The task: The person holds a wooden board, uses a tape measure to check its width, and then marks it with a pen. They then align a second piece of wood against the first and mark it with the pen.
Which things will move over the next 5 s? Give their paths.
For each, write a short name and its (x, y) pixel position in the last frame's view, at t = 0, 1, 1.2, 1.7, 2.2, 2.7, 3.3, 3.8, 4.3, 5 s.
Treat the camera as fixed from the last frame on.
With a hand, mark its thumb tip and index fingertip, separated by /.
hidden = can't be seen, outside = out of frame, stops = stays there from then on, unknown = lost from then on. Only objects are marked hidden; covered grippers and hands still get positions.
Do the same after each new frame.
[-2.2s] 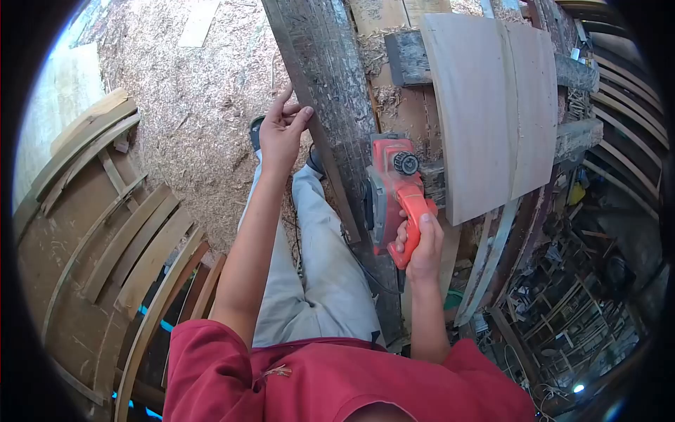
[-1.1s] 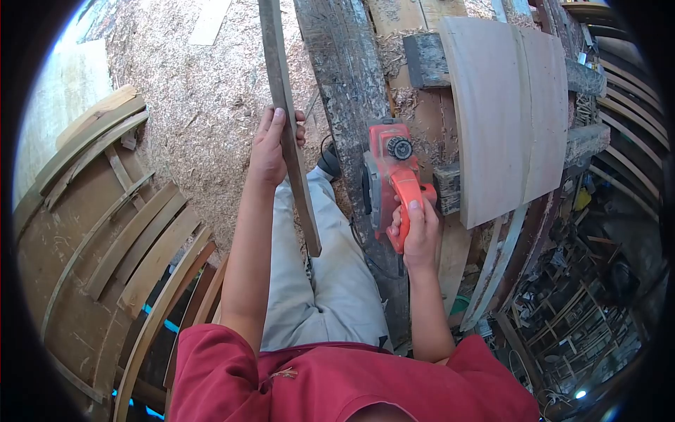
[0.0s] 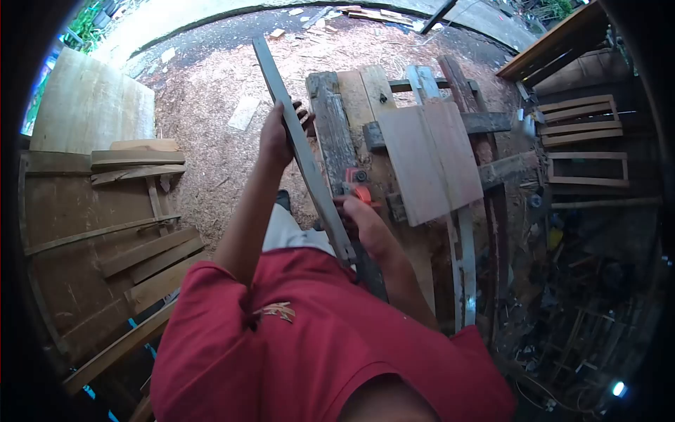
long dark wooden board: (298, 142) (176, 91) (178, 75) (212, 11) outside outside outside outside (539, 32) (585, 104)
left hand: (276, 102)/(293, 102) (173, 70)/(187, 68) (174, 61)/(189, 61) (196, 2)/(215, 6) outside outside outside outside (538, 33)/(539, 37) (587, 103)/(585, 106)
right hand: (347, 205)/(330, 203) (182, 146)/(197, 126) (189, 135)/(203, 111) (246, 62)/(255, 41) outside outside outside outside (523, 24)/(528, 29) (574, 111)/(574, 117)

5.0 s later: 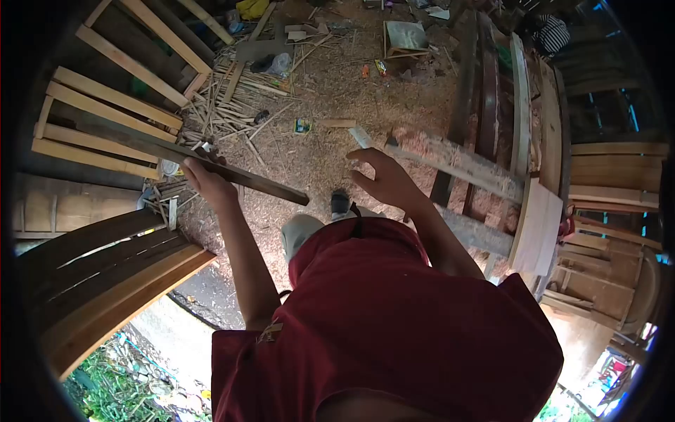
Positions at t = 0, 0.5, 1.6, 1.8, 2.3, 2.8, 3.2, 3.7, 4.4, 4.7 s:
long dark wooden board: (195, 159) (248, 11) outside outside outside outside outside outside outside outside
short pale wood piece: hidden (382, 0) (382, 0) (382, 0) (382, 0) (382, 0) outside (382, 4) outside outside
left hand: (186, 159)/(195, 151) (251, 28)/(246, 33) outside outside outside outside outside outside outside outside
right hand: (353, 174)/(352, 157) (358, 34)/(362, 33) outside outside outside outside (381, 5)/(384, 6) (378, 9)/(382, 11) outside outside

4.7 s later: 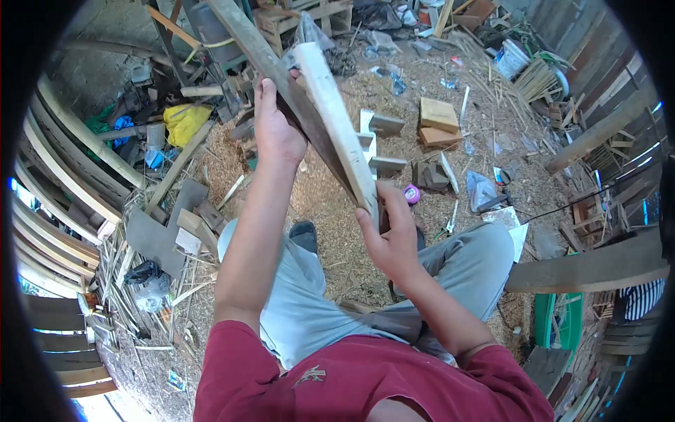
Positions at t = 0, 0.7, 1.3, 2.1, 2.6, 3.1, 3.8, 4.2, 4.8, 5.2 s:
long dark wooden board: (287, 90) (271, 92) (272, 121) (284, 137) (279, 142) (274, 141) (286, 149) (287, 151) (295, 154) (322, 173)
short pale wood piece: (340, 129) (299, 163) (280, 180) (283, 189) (290, 186) (284, 190) (302, 182) (376, 193) (330, 210) (330, 210)
left hand: (268, 78)/(279, 67) (249, 99)/(286, 93) (235, 105)/(249, 107) (216, 111)/(227, 120) (222, 117)/(235, 128) (213, 117)/(227, 126) (249, 107)/(266, 113) (260, 125)/(275, 121) (282, 121)/(293, 123) (321, 173)/(317, 175)
right hand: (363, 211)/(376, 185) (359, 216)/(366, 190) (361, 217)/(366, 191) (371, 208)/(384, 185) (370, 210)/(381, 186) (372, 213)/(380, 192) (362, 219)/(370, 207) (383, 216)/(393, 216) (379, 194)/(385, 193) (406, 201)/(406, 187)

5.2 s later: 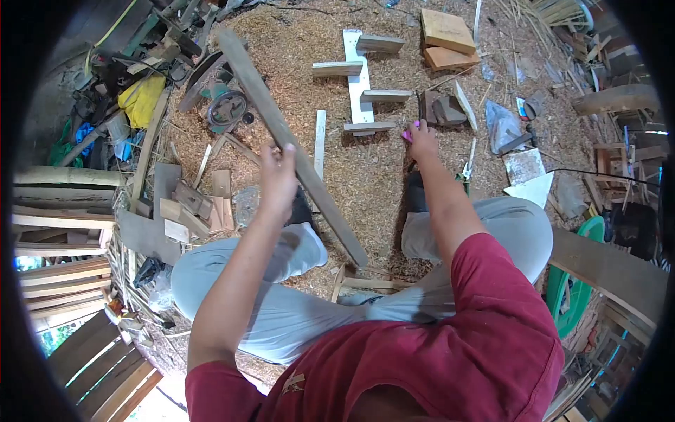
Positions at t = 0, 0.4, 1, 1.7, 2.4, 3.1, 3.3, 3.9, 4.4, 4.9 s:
long dark wooden board: (289, 146) (351, 176) (345, 182) (348, 183) (316, 161) (325, 159) (330, 166) (329, 174) (332, 174) (358, 169)
pink and teal tape measure: (412, 131) (421, 117) (427, 178) (442, 244) (502, 212) (494, 177) (494, 186) (512, 204) (516, 202) (515, 187)
left hand: (288, 147)/(285, 146) (351, 163)/(348, 164) (319, 186)/(312, 184) (354, 199)/(342, 199) (329, 181)/(315, 176) (335, 182)/(322, 178) (344, 181)/(330, 176) (338, 188)/(323, 185) (339, 187)/(333, 190) (353, 161)/(368, 169)
right hand: (413, 144)/(412, 126) (415, 127)/(419, 106) (440, 178)/(436, 130) (397, 173)/(400, 124) (413, 163)/(417, 121) (411, 155)/(418, 121) (411, 155)/(418, 124) (421, 158)/(427, 126) (421, 153)/(429, 125) (429, 117)/(432, 114)

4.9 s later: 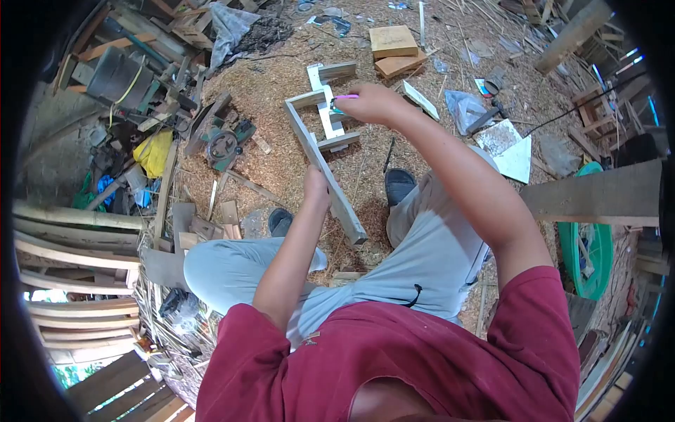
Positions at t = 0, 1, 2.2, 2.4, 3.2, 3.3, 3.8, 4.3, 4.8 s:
long dark wooden board: (322, 169) (283, 161) (271, 162) (273, 164) (274, 168) (273, 168) (283, 161) (294, 158) (287, 154)
pink and teal tape measure: (344, 104) (298, 136) (305, 168) (304, 170) (303, 169) (301, 169) (303, 147) (308, 107) (320, 104)
left hand: (315, 163)/(330, 167) (292, 189)/(271, 158) (278, 183)/(279, 178) (270, 181)/(280, 174) (269, 183)/(282, 185) (268, 183)/(283, 184) (289, 183)/(294, 184) (299, 186)/(305, 184) (292, 186)/(300, 186)
right hand: (337, 104)/(352, 105) (297, 160)/(300, 126) (316, 181)/(303, 158) (315, 182)/(303, 159) (313, 182)/(297, 158) (309, 182)/(294, 158) (309, 164)/(309, 137) (309, 126)/(316, 98) (323, 122)/(326, 95)

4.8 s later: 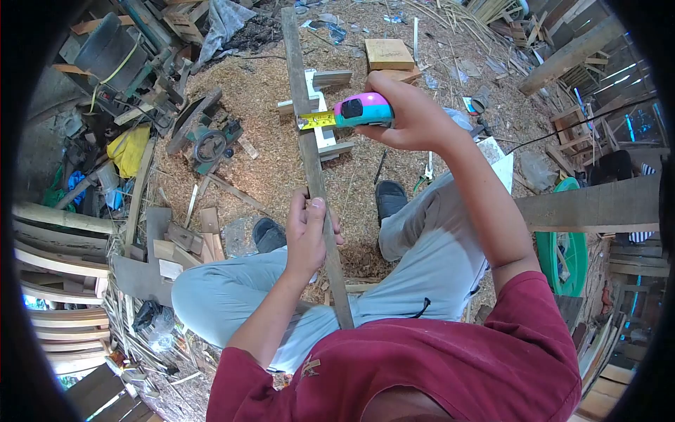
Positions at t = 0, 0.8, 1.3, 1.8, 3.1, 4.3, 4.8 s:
pink and teal tape measure: (363, 111) (365, 111) (364, 113) (364, 114) (348, 119) stops
right hand: (363, 130)/(371, 102) (365, 131)/(374, 101) (365, 132)/(373, 104) (365, 133)/(371, 102) (344, 141)/(330, 110) (335, 120)/(335, 120) (336, 121)/(337, 119)

